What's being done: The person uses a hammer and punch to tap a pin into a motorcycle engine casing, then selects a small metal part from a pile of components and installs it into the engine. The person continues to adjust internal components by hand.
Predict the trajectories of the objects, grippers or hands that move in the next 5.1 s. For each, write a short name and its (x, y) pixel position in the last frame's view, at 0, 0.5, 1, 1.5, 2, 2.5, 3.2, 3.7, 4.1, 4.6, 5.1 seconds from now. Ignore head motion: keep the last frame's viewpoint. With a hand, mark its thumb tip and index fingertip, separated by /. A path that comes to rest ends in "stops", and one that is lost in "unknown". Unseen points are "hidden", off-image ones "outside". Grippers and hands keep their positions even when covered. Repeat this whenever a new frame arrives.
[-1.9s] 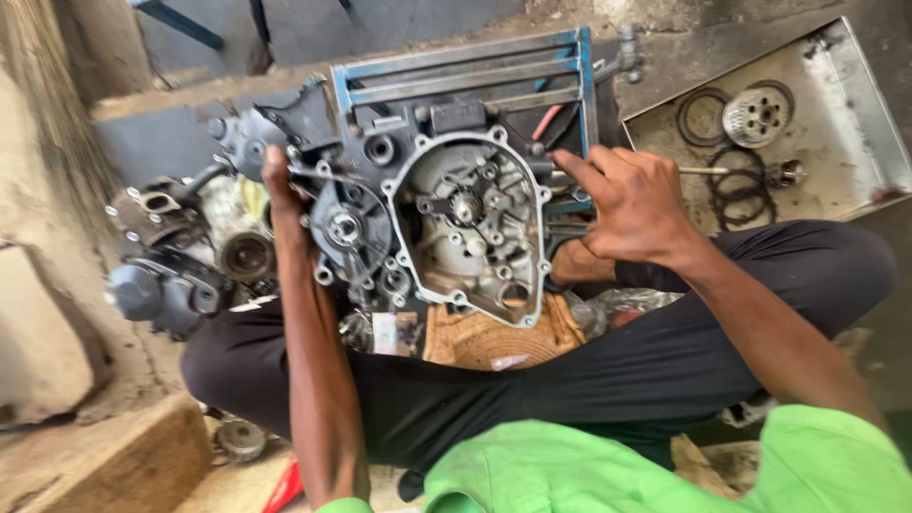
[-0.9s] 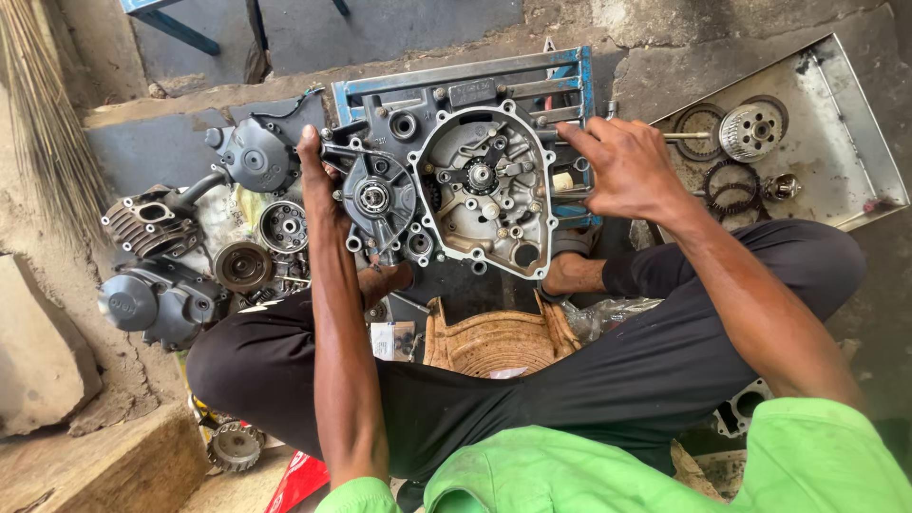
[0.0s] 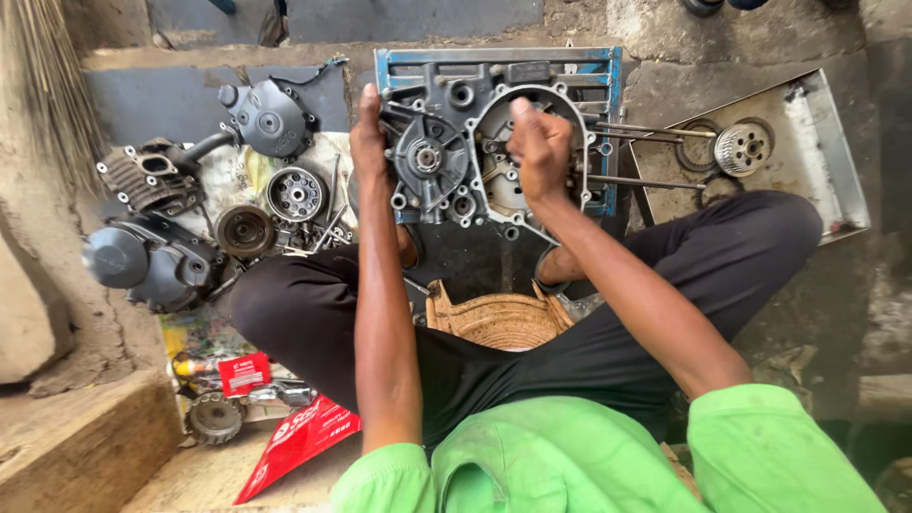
small dark metal plate: hidden hidden hidden hidden hidden hidden hidden (341, 112) (425, 93) hidden hidden
left hand: (368, 78)/(403, 98) (369, 73)/(384, 128) (369, 74)/(385, 123) (371, 63)/(385, 90) (372, 69)/(385, 91) (373, 72)/(390, 93) (360, 75)/(376, 89) (318, 60)/(338, 94) (418, 69)/(439, 75) (494, 165)/(487, 156) (498, 130)/(517, 123)
right hand: (523, 104)/(526, 150) (564, 87)/(556, 138) (505, 157)/(504, 139) (479, 144)/(479, 133) (514, 152)/(502, 147) (510, 151)/(494, 146) (537, 130)/(532, 119) (702, 138)/(700, 124) (616, 124)/(611, 115) (553, 154)/(543, 123) (577, 128)/(568, 104)

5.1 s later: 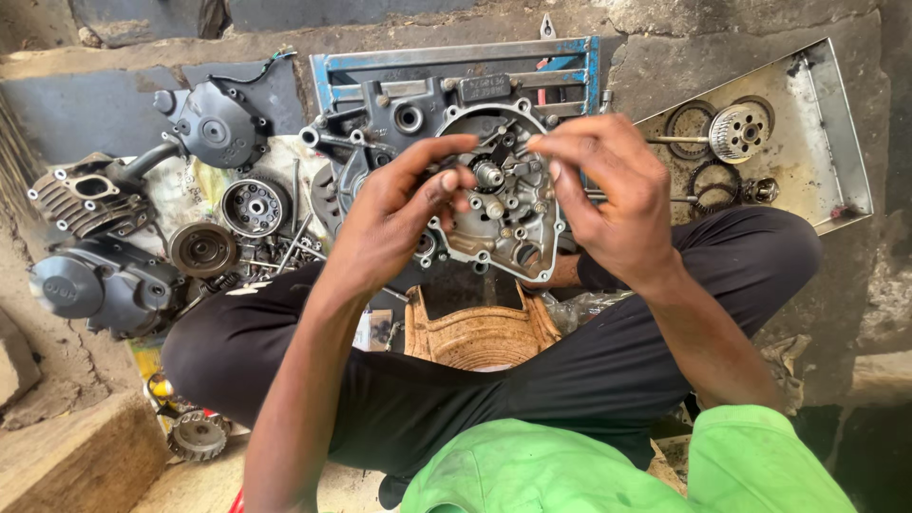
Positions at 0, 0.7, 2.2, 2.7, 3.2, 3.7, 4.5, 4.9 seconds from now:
small dark metal plate: hidden (543, 216) (508, 190) (506, 188) (510, 197) hidden hidden hidden
left hand: (451, 176)/(475, 161) (450, 149)/(484, 200) (354, 129)/(409, 166) (439, 173)/(455, 170) (429, 165)/(450, 162) stops
right hand: (546, 165)/(534, 140) (546, 220)/(548, 196) (528, 220)/(508, 198) (518, 216)/(509, 199) (529, 216)/(529, 210) (523, 211)/(516, 199) (529, 213)/(523, 202) (516, 210)/(512, 198)

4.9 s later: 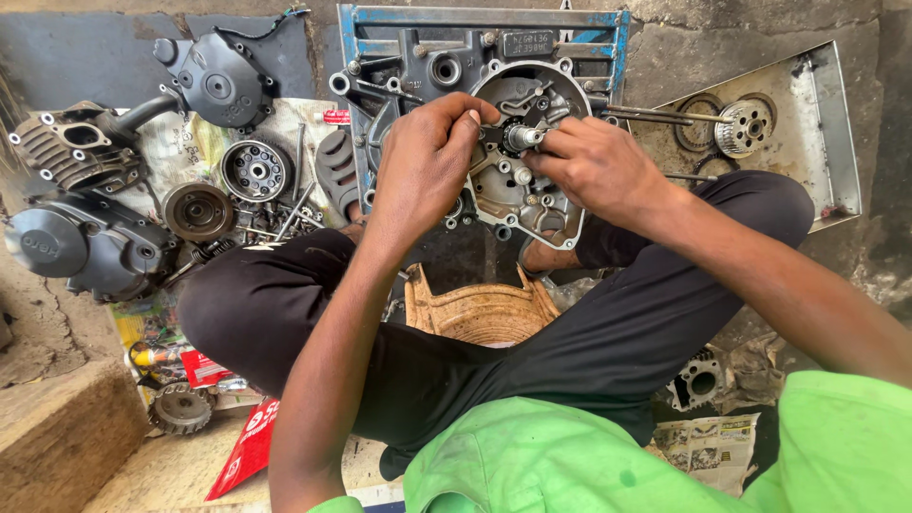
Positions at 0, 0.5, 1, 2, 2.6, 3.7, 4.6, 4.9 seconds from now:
grey motorcycle engine crankcase: (487, 140) (487, 140) (487, 140) (491, 141) (487, 137) (456, 178) (454, 167) (455, 167)
left hand: (471, 111)/(487, 113) (466, 108)/(482, 110) (506, 165)/(525, 152) (480, 115)/(466, 93) (485, 77)/(459, 69) (447, 110)/(436, 103) (302, 42)/(325, 42) (333, 39)/(371, 94)
right hand: (541, 175)/(538, 163) (547, 178)/(547, 167) (556, 166)/(542, 148) (543, 89)/(523, 118) (603, 90)/(611, 59) (593, 244)/(600, 167) (611, 232)/(608, 166) (600, 224)/(606, 164)

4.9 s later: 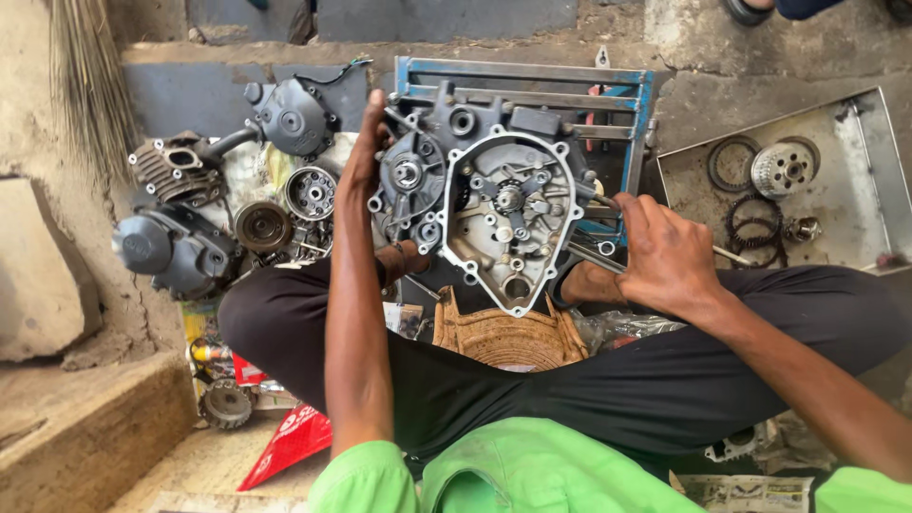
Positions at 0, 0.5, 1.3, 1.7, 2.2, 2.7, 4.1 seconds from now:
grey motorcycle engine crankcase: (479, 197) (478, 198) (467, 226) (470, 233) (462, 221) (452, 209) (478, 231)
left hand: (380, 86)/(411, 132) (379, 102)/(417, 125) (353, 156)/(364, 166) (344, 166)/(354, 188) (340, 165)/(366, 170) (345, 151)/(373, 149) (352, 189)/(366, 191)
right hand: (614, 255)/(620, 199) (622, 257)/(631, 191) (581, 276)/(614, 208) (612, 262)/(617, 206) (627, 258)/(615, 203) (612, 240)/(598, 172) (612, 242)/(615, 191)

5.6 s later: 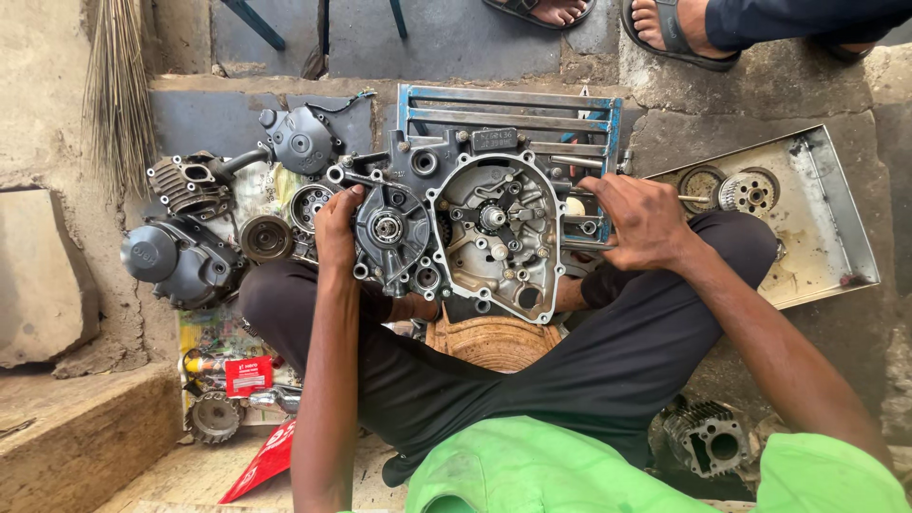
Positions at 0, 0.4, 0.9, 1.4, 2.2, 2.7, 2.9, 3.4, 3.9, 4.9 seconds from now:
left hand: (355, 189)/(367, 202) (352, 191)/(364, 205) (353, 189)/(365, 204) (354, 189)/(371, 194) (356, 187)/(371, 198) (357, 189)/(375, 195) stops

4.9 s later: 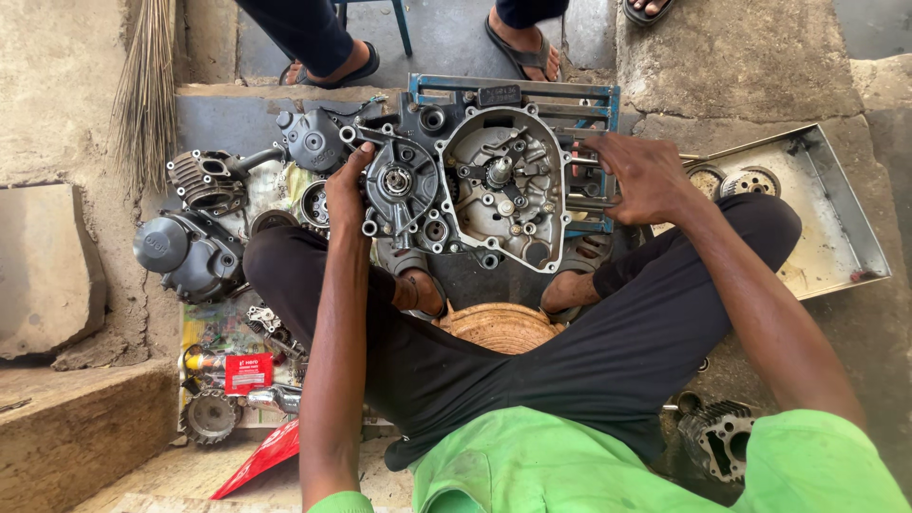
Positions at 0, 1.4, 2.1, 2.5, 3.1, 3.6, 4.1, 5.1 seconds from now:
left hand: (366, 146)/(382, 156) (365, 144)/(383, 155) (366, 139)/(383, 145) (367, 139)/(384, 146) (367, 137)/(340, 125) (372, 133)/(375, 134) (438, 183)/(432, 159) (466, 172)/(462, 175)
right hand: (599, 208)/(587, 142) (610, 207)/(588, 143) (598, 199)/(590, 141) (603, 199)/(587, 141) (605, 197)/(592, 146) (615, 200)/(605, 152) (611, 204)/(608, 158) (612, 204)/(605, 148)

